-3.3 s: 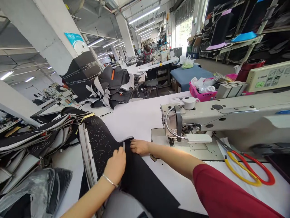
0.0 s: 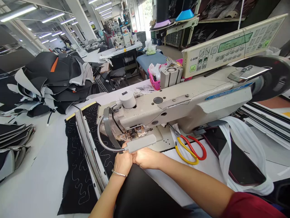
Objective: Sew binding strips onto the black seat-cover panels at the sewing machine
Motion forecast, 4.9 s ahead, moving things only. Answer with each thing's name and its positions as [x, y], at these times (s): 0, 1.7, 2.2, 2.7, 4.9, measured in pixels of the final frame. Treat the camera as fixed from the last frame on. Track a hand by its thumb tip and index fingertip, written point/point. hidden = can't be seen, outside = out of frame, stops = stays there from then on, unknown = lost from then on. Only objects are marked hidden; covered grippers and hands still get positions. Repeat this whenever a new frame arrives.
black seat-cover panel with wavy stitching: [90, 159] hidden hidden [85, 174] [104, 173]
plain black fabric panel: [143, 195] hidden hidden outside [156, 200]
white binding strip with black edge: hidden hidden hidden [171, 184] [136, 162]

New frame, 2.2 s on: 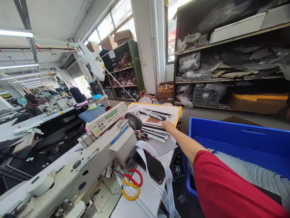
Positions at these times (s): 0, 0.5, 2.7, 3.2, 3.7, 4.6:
right hand: [160, 126]/[161, 124] [146, 188]/[144, 195] outside unknown

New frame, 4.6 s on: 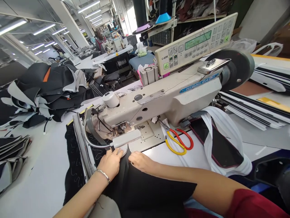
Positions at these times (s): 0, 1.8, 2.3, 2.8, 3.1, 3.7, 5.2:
black seat-cover panel with wavy stitching: [88, 160] hidden [88, 156] [86, 154] [86, 153] [80, 160] [79, 159]
plain black fabric panel: [147, 191] [149, 182] [142, 194] [136, 199] [134, 197] [132, 194] [130, 183]

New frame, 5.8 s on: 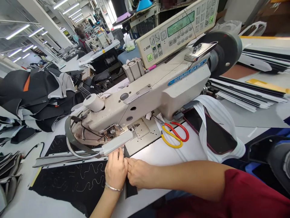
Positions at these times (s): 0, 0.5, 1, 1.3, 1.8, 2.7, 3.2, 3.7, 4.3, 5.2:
plain black fabric panel: [130, 187] [130, 187] [129, 186] [127, 184] [128, 178] [129, 176] [130, 176] [129, 174] [129, 175] [127, 171]
left hand: [122, 157]/[122, 148] [123, 156]/[123, 149] [120, 157]/[123, 149] [119, 156]/[123, 149] [120, 152]/[123, 150] [120, 151]/[121, 149] [121, 150]/[123, 153] [122, 148]/[123, 146] [122, 150]/[123, 151] [122, 154]/[122, 147]
right hand: [130, 176]/[129, 174] [130, 175]/[130, 173] [130, 177]/[126, 166] [130, 177]/[126, 167] [128, 171]/[123, 162] [128, 169]/[126, 165] [130, 169]/[128, 167] [131, 168]/[129, 167] [130, 168]/[129, 167] [132, 176]/[132, 175]

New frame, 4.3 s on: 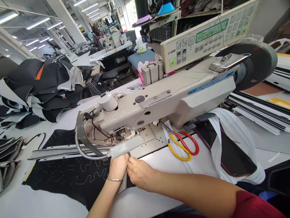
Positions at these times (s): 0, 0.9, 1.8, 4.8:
black seat-cover panel with wavy stitching: [72, 161] [78, 163] [74, 168] [76, 166]
left hand: [125, 153]/[125, 154] [125, 157]/[125, 149] [127, 156]/[129, 153] [125, 167]/[130, 164]
right hand: [131, 174]/[130, 172] [132, 183]/[132, 182] [132, 184]/[134, 185] [132, 180]/[132, 181]

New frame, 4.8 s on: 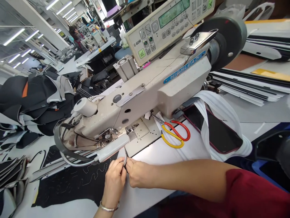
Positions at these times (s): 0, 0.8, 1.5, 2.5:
black seat-cover panel with wavy stitching: [72, 174] [66, 169] [63, 165] [58, 161]
left hand: [122, 166]/[127, 162] [118, 154]/[122, 147] [116, 152]/[120, 150] [111, 146]/[113, 142]
right hand: [132, 175]/[132, 176] [120, 168]/[119, 159] [119, 165]/[116, 157] [122, 163]/[114, 156]

